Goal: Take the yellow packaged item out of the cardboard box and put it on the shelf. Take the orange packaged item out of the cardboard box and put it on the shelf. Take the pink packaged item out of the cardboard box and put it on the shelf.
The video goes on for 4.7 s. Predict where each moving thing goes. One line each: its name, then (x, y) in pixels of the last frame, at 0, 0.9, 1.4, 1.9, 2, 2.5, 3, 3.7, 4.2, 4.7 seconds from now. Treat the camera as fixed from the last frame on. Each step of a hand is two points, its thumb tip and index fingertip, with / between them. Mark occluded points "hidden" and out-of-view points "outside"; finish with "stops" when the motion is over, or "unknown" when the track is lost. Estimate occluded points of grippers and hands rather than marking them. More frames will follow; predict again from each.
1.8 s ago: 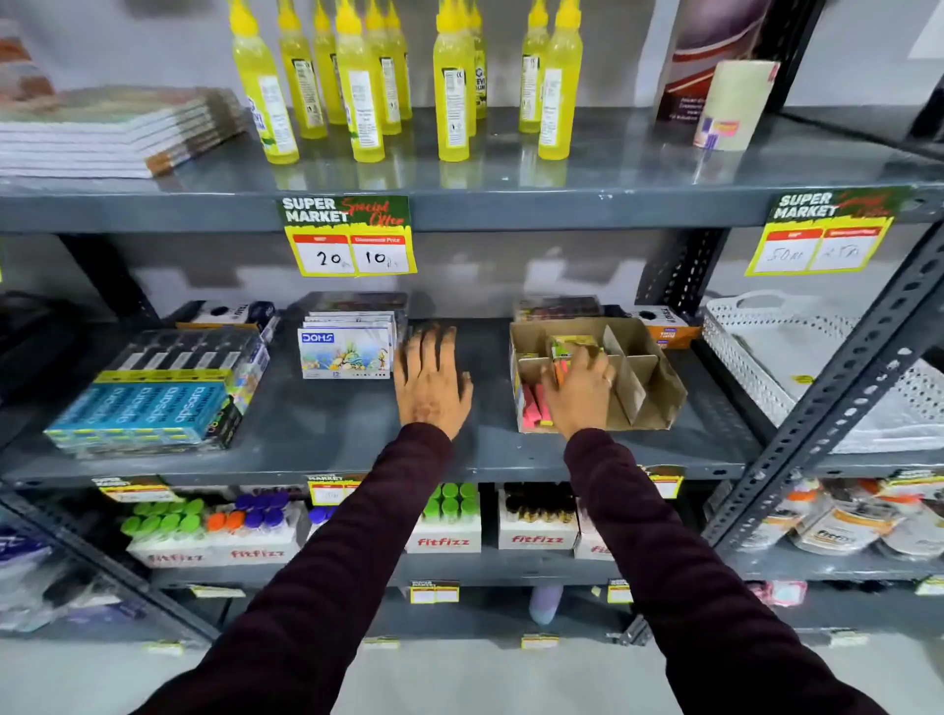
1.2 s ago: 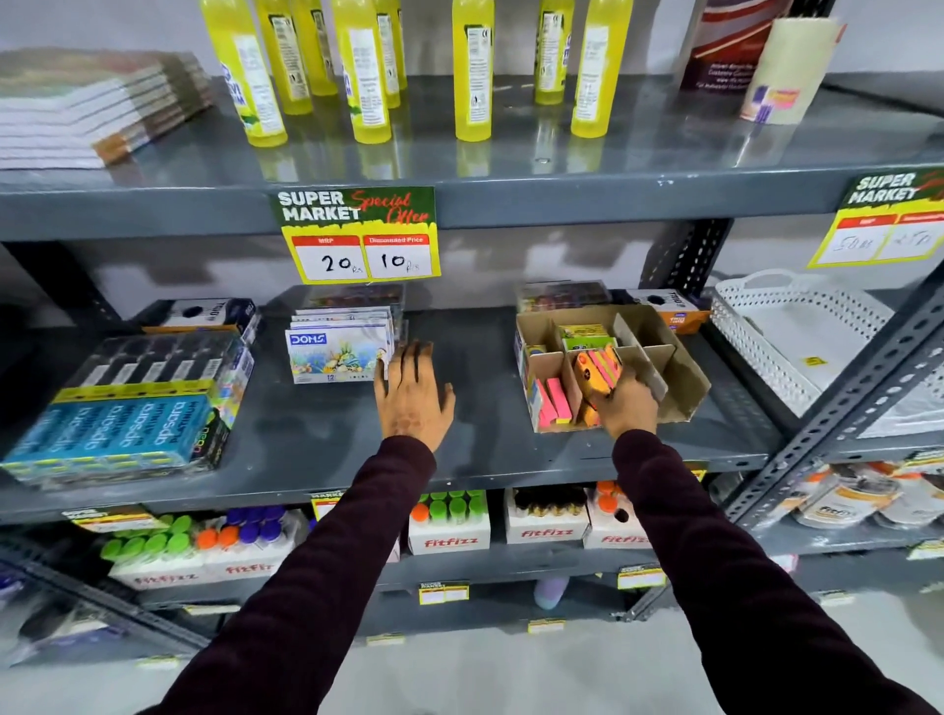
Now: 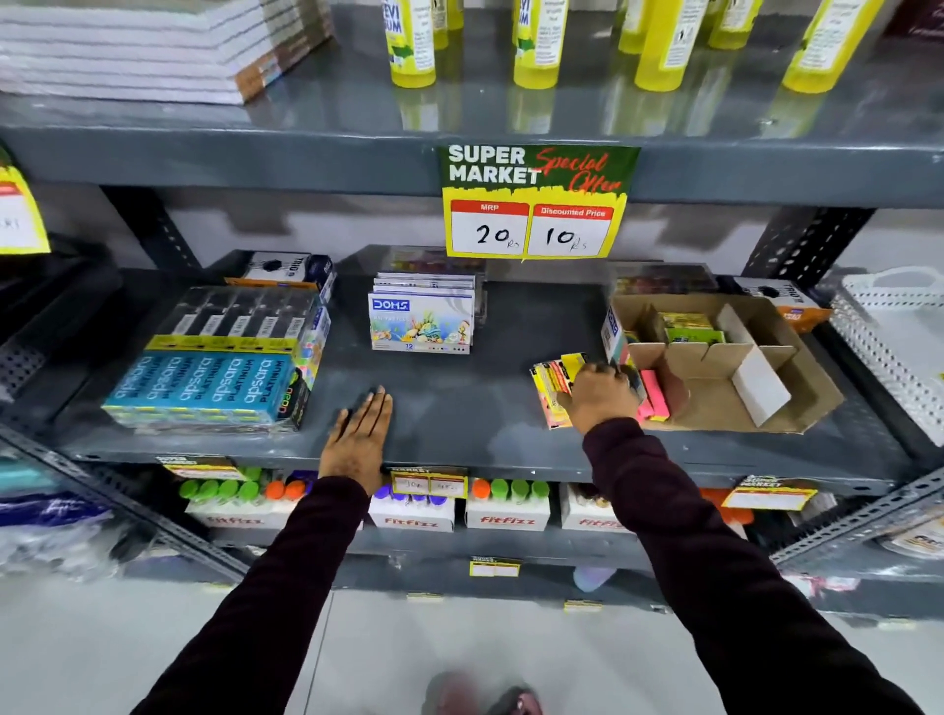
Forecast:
yellow sticky note pack: (555, 386) (427, 380) (436, 380) (436, 380) (436, 380) (436, 380) (436, 380) (436, 380) (436, 380) hidden
orange sticky note pack: hidden (565, 384) (536, 375) (462, 409) stops
pink sticky note pack: hidden hidden hidden (572, 390) (572, 390) (548, 365) (495, 348) (487, 354) stops
yellow sticky note pack: hidden hidden hidden hidden hidden hidden (582, 392) (562, 370) (461, 335) (431, 373)
left hand: (371, 458)/(381, 390) (379, 457)/(366, 390) (374, 456)/(366, 392) (386, 461)/(364, 392) stops
right hand: (561, 393)/(597, 371) (455, 387)/(456, 355) (540, 404)/(579, 366) (488, 438)/(480, 419) (503, 411)/(510, 395) (545, 377)/(566, 357) (507, 374)/(492, 364) (564, 394)/(589, 372) (486, 357)/(475, 329) (449, 394)/(442, 371)

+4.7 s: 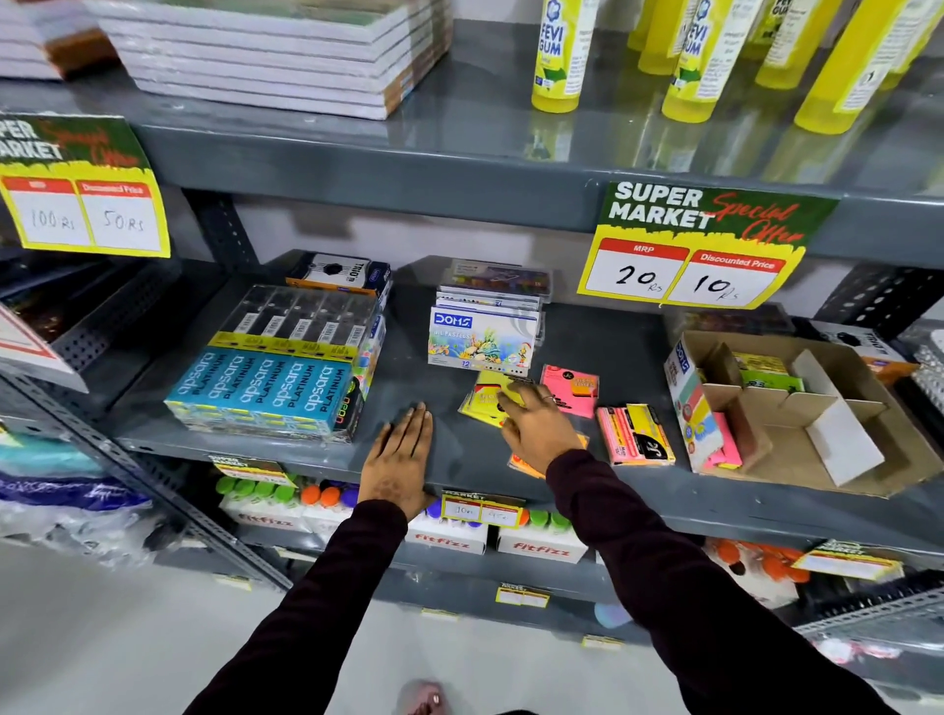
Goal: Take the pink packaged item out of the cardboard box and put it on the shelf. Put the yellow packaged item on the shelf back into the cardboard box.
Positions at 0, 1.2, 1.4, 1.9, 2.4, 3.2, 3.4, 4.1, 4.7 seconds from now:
pink sticky note pack: (636, 433) (618, 394) (582, 352) (575, 390) stops
orange sticky note pack: hidden hidden hidden (619, 433) (564, 400) (545, 453) (544, 456) (805, 429) (798, 440)
right hand: (509, 419)/(502, 394) (629, 401)/(640, 384) (610, 377)/(595, 360) (619, 441)/(646, 426) (581, 435)/(569, 411) (539, 483)/(569, 437) (533, 487)/(576, 440) (771, 430)/(827, 431) (768, 419)/(783, 430)

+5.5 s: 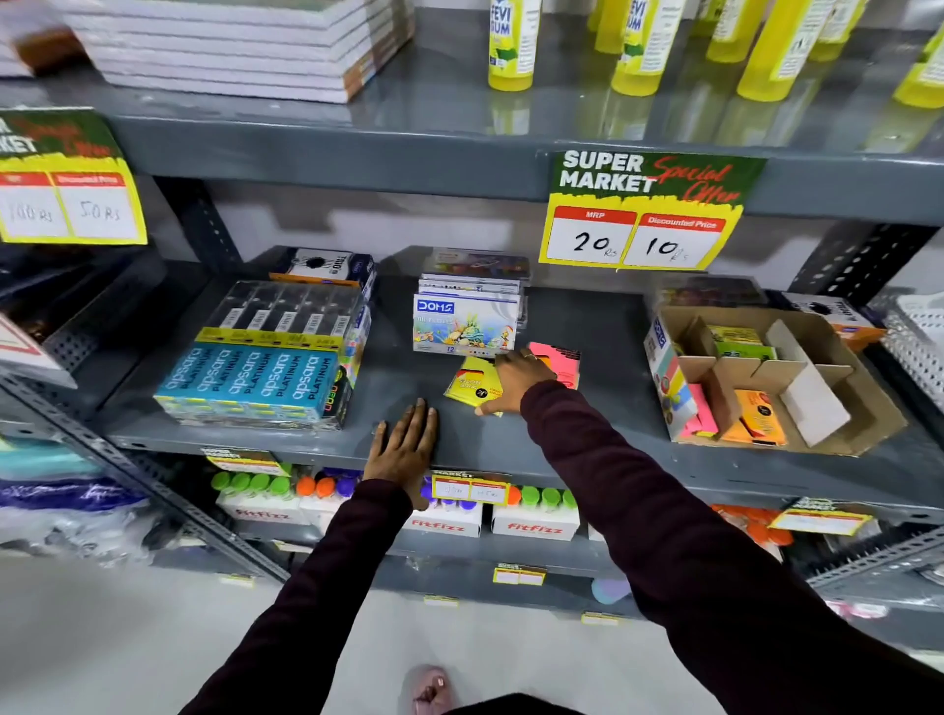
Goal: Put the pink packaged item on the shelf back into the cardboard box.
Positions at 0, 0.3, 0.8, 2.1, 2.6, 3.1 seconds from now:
yellow sticky note pack: (476, 385) (476, 386) (741, 376) (756, 413) hidden hidden
pink sticky note pack: (556, 364) (556, 364) (556, 364) (550, 364) (722, 361) (758, 395)
left hand: (425, 494)/(428, 405) (449, 504)/(438, 408) (526, 481)/(506, 406) (528, 490)/(506, 406) stops
right hand: (478, 413)/(502, 367) (479, 414)/(511, 378) (713, 393)/(784, 388) (522, 388)/(580, 362) (683, 389)/(752, 360) (752, 402)/(762, 394)

